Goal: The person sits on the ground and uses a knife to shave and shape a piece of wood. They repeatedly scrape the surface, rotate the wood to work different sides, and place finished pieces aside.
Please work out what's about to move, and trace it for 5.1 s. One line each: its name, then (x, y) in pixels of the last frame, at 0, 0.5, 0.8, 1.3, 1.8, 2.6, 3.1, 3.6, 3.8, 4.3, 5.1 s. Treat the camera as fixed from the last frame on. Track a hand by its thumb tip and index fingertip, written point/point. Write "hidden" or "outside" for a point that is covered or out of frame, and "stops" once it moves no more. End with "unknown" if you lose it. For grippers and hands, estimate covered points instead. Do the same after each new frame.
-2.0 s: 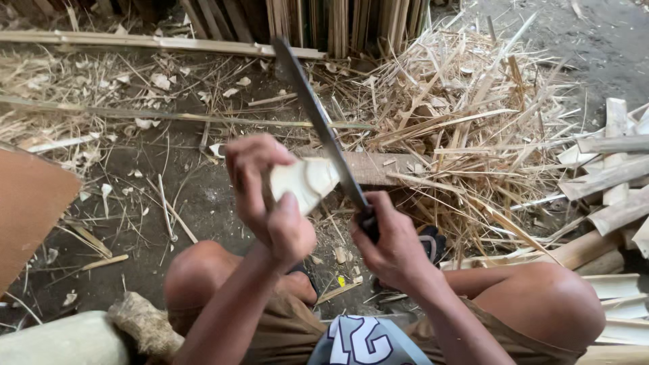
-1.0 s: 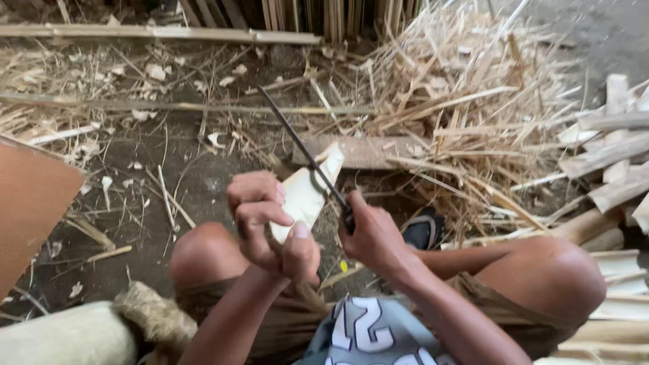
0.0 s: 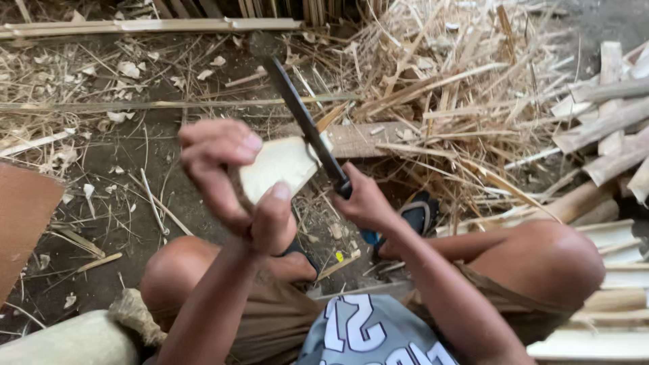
dark-bladed machete: (309, 127) (306, 126) (320, 121) (318, 130) (307, 147) (337, 152) (317, 158) (361, 151) (373, 156) (304, 139) (324, 161)
split bamboo piece: (284, 167) (295, 141) (290, 135) (276, 137) (241, 135) (225, 117) (226, 109) (232, 108) (244, 109) (267, 139) (253, 130)
left hand: (277, 182)/(247, 156) (291, 137)/(255, 120) (285, 132)/(251, 116) (265, 139)/(229, 120) (198, 125)/(155, 107) (162, 95)/(139, 65) (161, 97)/(158, 66) (154, 94)/(174, 57) (157, 90)/(173, 42) (182, 123)/(215, 121) (153, 107)/(195, 113)
right hand: (332, 196)/(341, 188) (329, 189)/(341, 178) (340, 199)/(350, 186) (341, 190)/(347, 172) (327, 196)/(333, 183) (356, 192)/(362, 183) (334, 194)/(341, 184) (371, 196)/(377, 187) (379, 195)/(385, 184) (336, 218)/(349, 211) (337, 199)/(349, 189)

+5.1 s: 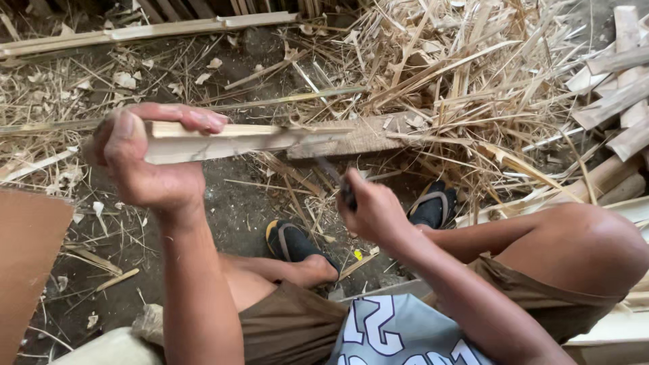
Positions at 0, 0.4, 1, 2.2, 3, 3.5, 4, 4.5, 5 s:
dark-bladed machete: (319, 158) (305, 133) (272, 145) (260, 131) (355, 144) (294, 150) (309, 164) (338, 141) (305, 126)
split bamboo piece: (238, 140) (229, 132) (230, 142) (221, 128) (208, 133) (215, 119) (197, 112) (202, 106) (228, 98)
left hand: (127, 130)/(175, 129) (105, 122)/(153, 122) (103, 129)/(151, 128) (104, 101)/(153, 98) (70, 112)/(94, 89) (187, 82)/(133, 87) (159, 76)/(103, 80) (176, 86)/(115, 74) (220, 79)/(156, 64)
right hand: (337, 197)/(348, 186) (338, 185)/(348, 178) (337, 212)/(342, 199) (317, 210)/(324, 195) (367, 181)/(374, 177) (323, 218)/(334, 207) (334, 204)/(340, 197) (359, 188)/(363, 182) (336, 204)/(348, 199)

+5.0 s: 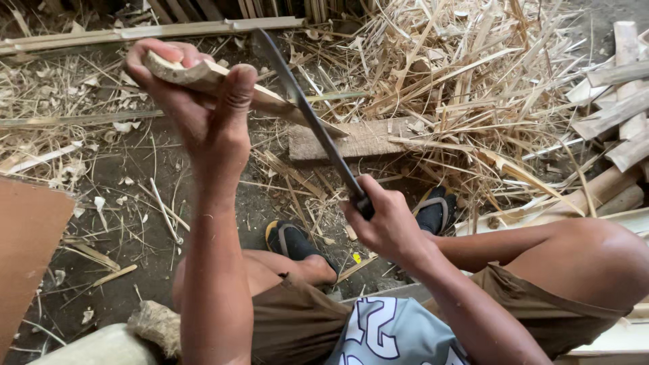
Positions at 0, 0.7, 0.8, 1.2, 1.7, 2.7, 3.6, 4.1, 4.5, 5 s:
dark-bladed machete: (317, 127) (324, 127) (314, 127) (323, 124) (358, 143) (362, 160) (340, 140) (355, 124) (384, 95) (354, 161)
split bamboo piece: (248, 94) (226, 89) (222, 86) (224, 83) (214, 78) (208, 93) (207, 126) (207, 128) (209, 129) (190, 158)
left hand: (244, 76)/(181, 58) (207, 59)/(145, 35) (207, 57)/(150, 34) (204, 49)/(154, 29) (159, 49)/(77, 26) (253, 89)/(228, 66) (260, 113)/(259, 111) (259, 112)/(257, 111) (258, 113)/(251, 107) (239, 142)/(238, 141)
right hand: (344, 206)/(357, 201) (347, 194)/(353, 185) (341, 200)/(350, 189) (347, 188)/(357, 183) (367, 178)/(375, 169) (356, 194)/(366, 193) (340, 180)/(348, 175) (342, 160)/(346, 156) (357, 147)/(366, 143) (356, 195)/(361, 194)

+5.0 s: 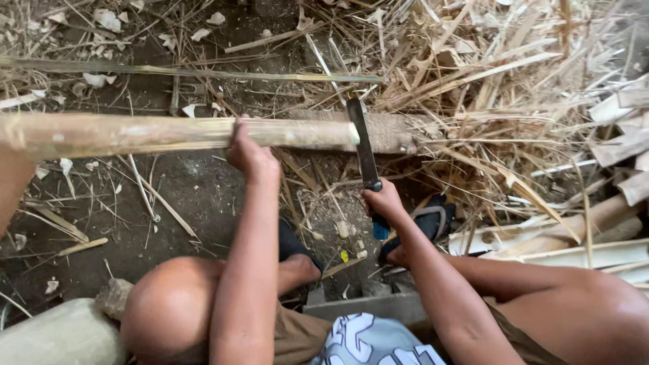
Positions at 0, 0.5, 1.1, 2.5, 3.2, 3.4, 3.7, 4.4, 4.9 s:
dark-bladed machete: (365, 152) (401, 121) (376, 140) (270, 143) (274, 141) (336, 136) (311, 135) (302, 143) (333, 152)
split bamboo piece: (182, 134) (335, 151) (181, 61) (237, 160) (224, 151) (214, 142) (205, 124) (215, 116) (238, 134)
left hand: (241, 121)/(239, 118) (327, 175)/(301, 158) (230, 72)/(224, 51) (216, 157)/(126, 121) (202, 145)/(116, 100) (184, 134)/(99, 88) (181, 120)/(97, 67) (175, 113)/(151, 96) (226, 131)/(199, 81)
right hand: (362, 189)/(367, 188) (391, 180)/(400, 173) (373, 193)/(382, 186) (334, 224)/(343, 214) (334, 217)/(340, 205) (359, 189)/(365, 179) (333, 200)/(343, 192) (340, 189)/(345, 179) (345, 198)/(350, 188)

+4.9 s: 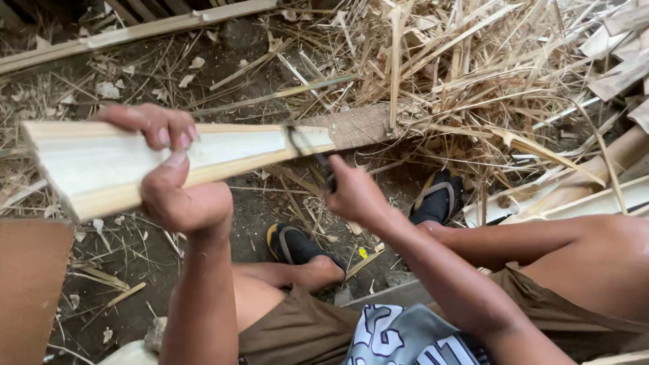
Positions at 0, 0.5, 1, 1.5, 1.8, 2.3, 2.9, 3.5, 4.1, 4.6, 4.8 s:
dark-bladed machete: (309, 150) (273, 156) (301, 156) (297, 128) (308, 127) (327, 125) (340, 134) (299, 131) (340, 131) (355, 131) (325, 120)
split bamboo piece: (188, 157) (196, 169) (192, 169) (185, 161) (179, 161) (176, 158) (179, 112) (170, 100) (168, 93) (163, 93) (170, 80)
left hand: (174, 157)/(140, 121) (189, 184)/(157, 154) (169, 183)/(134, 156) (141, 168)/(107, 140) (127, 172)/(91, 143) (93, 164)/(65, 135) (183, 93)/(81, 65) (202, 113)/(83, 91) (170, 89)/(53, 75) (165, 86)/(63, 43) (195, 77)/(87, 55)
right hand: (332, 191)/(334, 180) (316, 206)/(323, 193) (319, 192)/(324, 181) (316, 179)/(323, 171) (332, 169)/(337, 161) (348, 167)/(350, 160) (366, 186)/(370, 172) (349, 204)/(360, 191) (366, 166)/(371, 157) (381, 170)/(385, 157) (363, 185)/(368, 175)

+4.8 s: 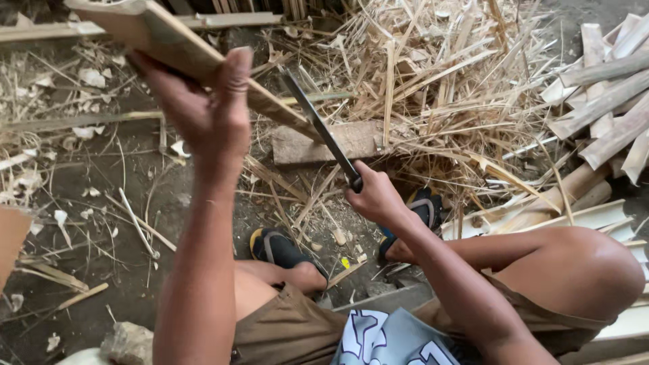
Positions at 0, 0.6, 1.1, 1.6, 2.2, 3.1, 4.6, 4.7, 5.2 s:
dark-bladed machete: (322, 130) (335, 139) (348, 166) (305, 127) (329, 142) (328, 147) (327, 128) (319, 141) (372, 86)
split bamboo piece: (208, 66) (213, 73) (206, 83) (208, 102) (187, 114) (180, 91) (172, 94) (172, 103) (177, 104)
left hand: (236, 63)/(134, 35) (237, 71)/(139, 63) (201, 90)/(173, 25) (188, 66)/(191, 65) (146, 73)/(153, 78) (180, 63)/(193, 77) (161, 53)/(168, 52) (145, 61)/(145, 58) (150, 73)/(147, 66)
right hand: (352, 192)/(357, 183) (348, 188)/(355, 180) (356, 208)/(358, 200) (316, 181)/(325, 170) (341, 181)/(349, 174) (335, 183)/(341, 177) (329, 185)/(336, 175) (328, 187)/(336, 180) (333, 139)/(341, 134)

